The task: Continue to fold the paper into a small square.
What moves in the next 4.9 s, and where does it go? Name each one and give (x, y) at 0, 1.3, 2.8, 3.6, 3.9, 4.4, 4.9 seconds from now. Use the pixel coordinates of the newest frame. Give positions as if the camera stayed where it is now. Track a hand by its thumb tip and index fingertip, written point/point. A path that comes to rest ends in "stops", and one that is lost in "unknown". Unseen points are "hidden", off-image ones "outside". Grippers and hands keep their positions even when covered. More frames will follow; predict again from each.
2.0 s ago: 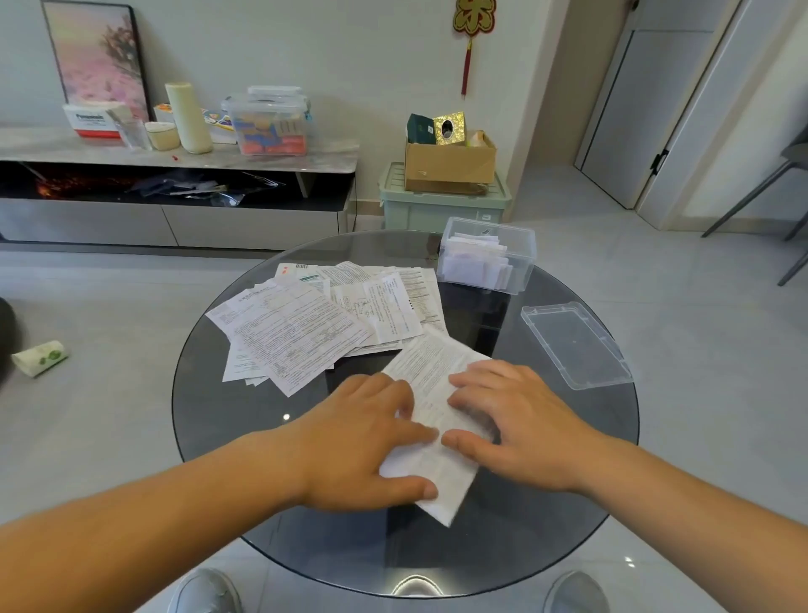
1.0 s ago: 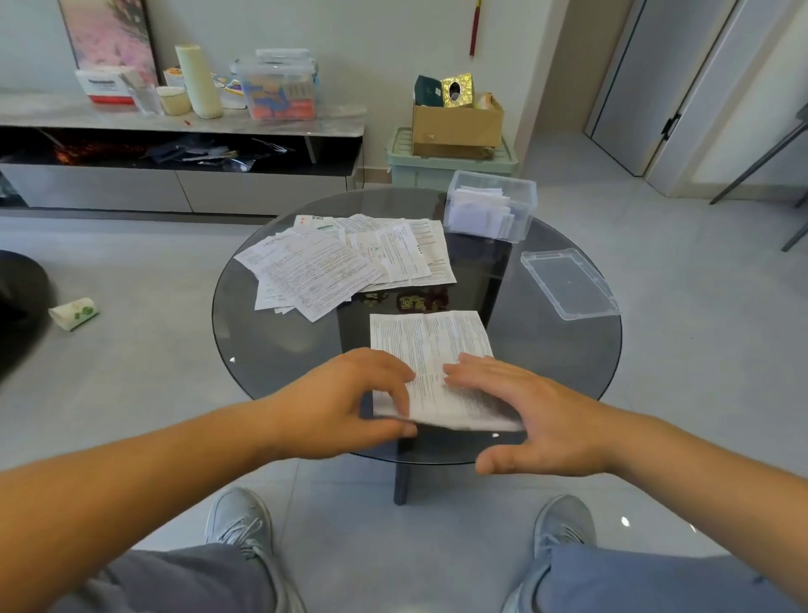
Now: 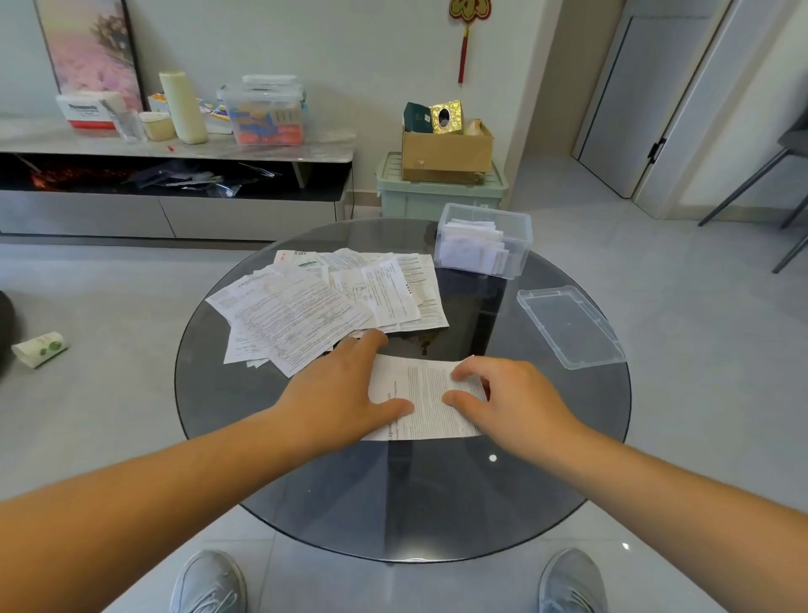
large white printed leaflet: (423, 398) (421, 415) (442, 372) (445, 381) (444, 379) (435, 385) (434, 388)
left hand: (413, 400)/(388, 339) (426, 409)/(418, 383) (440, 392)/(415, 352) (419, 383)/(419, 352) (410, 384)/(429, 366) (426, 406)/(432, 371) (419, 372)/(412, 365)
right hand: (444, 388)/(450, 367) (445, 407)/(433, 383) (454, 382)/(459, 357) (473, 388)/(468, 349) (470, 389)/(457, 358) (450, 404)/(441, 385) (437, 434)/(431, 383)

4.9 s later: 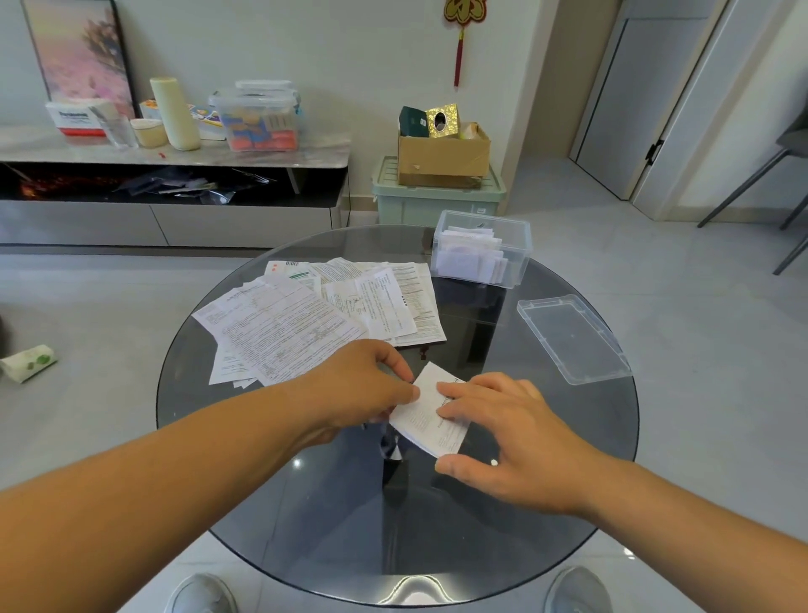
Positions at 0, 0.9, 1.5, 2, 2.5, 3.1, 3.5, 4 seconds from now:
large white printed leaflet: (432, 409) (454, 387) (453, 398) (453, 399) (446, 393) (449, 391) (462, 378) (469, 377)
left hand: (415, 392)/(408, 385) (450, 396)/(415, 401) (455, 399)/(460, 369) (441, 398)/(449, 365) (431, 392)/(435, 359) (432, 388)/(437, 355) (451, 386)/(451, 341) (451, 390)/(434, 328)
right hand: (436, 462)/(428, 403) (455, 391)/(457, 369) (452, 394)/(452, 371) (468, 398)/(457, 368) (475, 389)/(463, 349) (457, 394)/(455, 373) (477, 384)/(468, 364) (495, 399)/(495, 388)

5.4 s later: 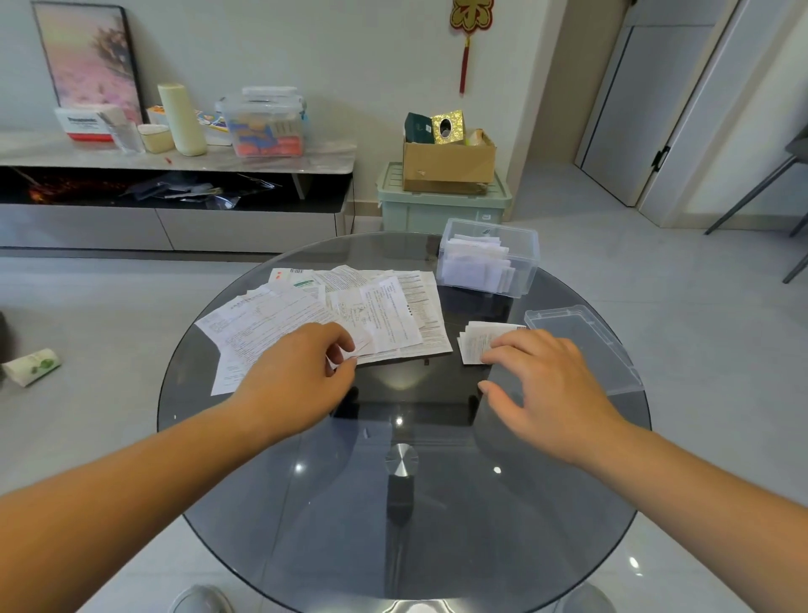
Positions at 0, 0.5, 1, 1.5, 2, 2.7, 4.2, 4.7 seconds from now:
white printed paper form: (280, 324) (280, 324) (278, 329) (278, 383) (339, 497) (360, 555) (375, 448) (380, 457)
left hand: (351, 354)/(354, 346) (338, 350)/(337, 337) (313, 368)/(309, 343) (336, 451)/(343, 416) outside/(394, 523) (364, 593)/(375, 553) (395, 459)/(377, 389) (402, 465)/(367, 386)
right hand: (487, 387)/(484, 368) (469, 385)/(469, 381) (394, 406)/(398, 406) (344, 412)/(343, 373) (412, 479)/(396, 463) (425, 470)/(410, 476) (425, 433)/(415, 401) (422, 453)/(406, 424)

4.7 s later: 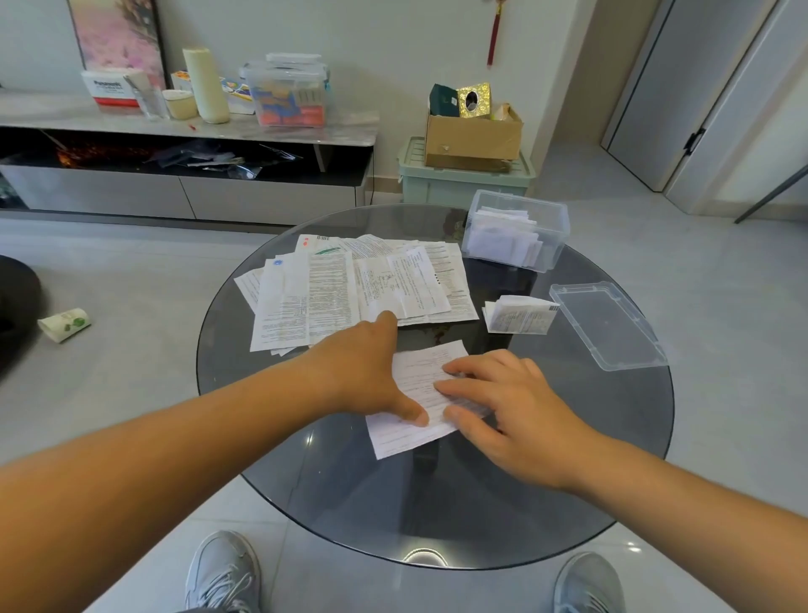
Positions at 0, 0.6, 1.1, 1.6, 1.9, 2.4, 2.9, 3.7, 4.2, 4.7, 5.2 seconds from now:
white printed paper form: (423, 397) (438, 388) (456, 374) (449, 372) (447, 377) (440, 392) (447, 385) (479, 382) (472, 388) (520, 331) (514, 312)
left hand: (428, 421)/(396, 346) (407, 371)/(410, 379) (415, 352)/(411, 379) (437, 379)/(423, 343) (434, 372)/(428, 347) (441, 362)/(441, 354) (432, 345)/(428, 352) (462, 383)/(432, 398) (469, 398)/(457, 367) (507, 333)/(497, 316) (507, 318)/(492, 303)
right hand: (450, 408)/(432, 384) (453, 434)/(431, 370) (465, 378)/(471, 359) (458, 382)/(453, 362) (459, 382)/(444, 363) (464, 390)/(442, 389) (441, 429)/(443, 385) (480, 383)/(483, 386) (467, 406)/(471, 367) (530, 325)/(527, 319) (516, 303)/(517, 300)

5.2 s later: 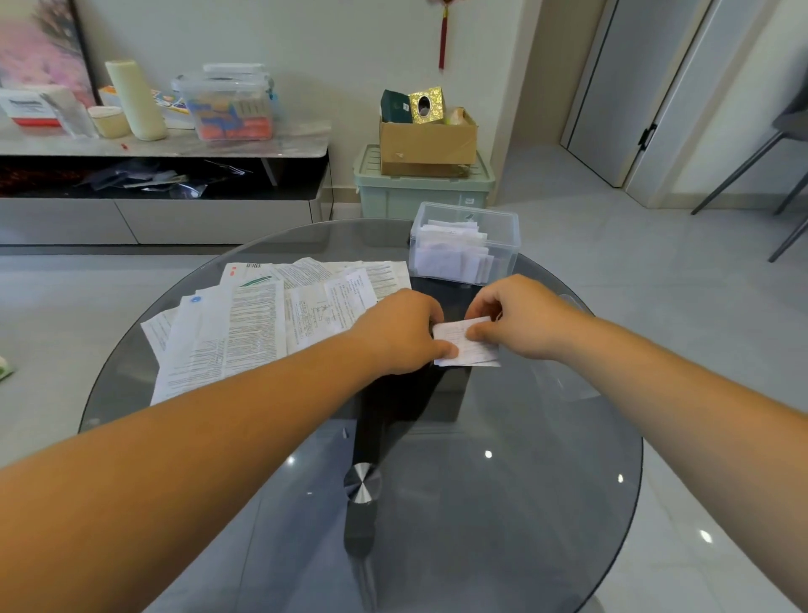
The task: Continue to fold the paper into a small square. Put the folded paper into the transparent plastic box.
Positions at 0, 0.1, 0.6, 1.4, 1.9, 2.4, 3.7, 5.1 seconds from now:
large white printed leaflet: (470, 359) (469, 356) (469, 355) (489, 175) (470, 195) (456, 201) hidden hidden
white printed paper form: (465, 340) (465, 344) (467, 348) (487, 178) (468, 199) (454, 204) hidden hidden
left hand: (457, 347)/(441, 330) (457, 350)/(444, 328) (458, 358)/(452, 326) (481, 219)/(466, 192) (475, 269)/(455, 231) (474, 260)/(460, 225) (465, 271)/(446, 223) (314, 326)/(303, 298)
right hand: (466, 329)/(467, 325) (467, 341)/(472, 334) (465, 357)/(468, 339) (496, 173)/(499, 173) (478, 197)/(480, 196) (461, 211)/(462, 211) (465, 214)/(457, 232) (385, 337)/(380, 333)

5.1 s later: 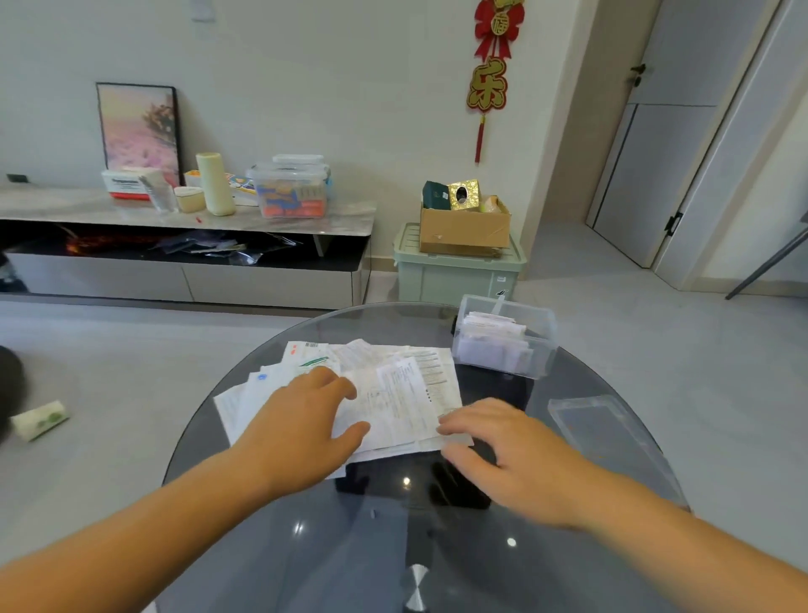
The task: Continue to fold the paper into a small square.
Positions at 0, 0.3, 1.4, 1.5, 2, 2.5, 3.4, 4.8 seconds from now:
narrow white printed leaflet: (309, 374) (305, 415) (436, 590) (431, 574) (426, 536) (429, 509) (434, 508) (448, 546)
left hand: (372, 421)/(360, 389) (338, 485)/(325, 440) outside/(410, 592) outside/(392, 589) (396, 493)/(370, 525) (412, 522)/(392, 446) (406, 538)/(425, 495) (424, 533)/(434, 491)
right hand: (443, 443)/(433, 431) (372, 489)/(368, 457) outside/(440, 574) outside/(442, 573) (441, 597)/(434, 508) (431, 515)/(454, 427) (456, 536)/(445, 524) outside/(453, 535)

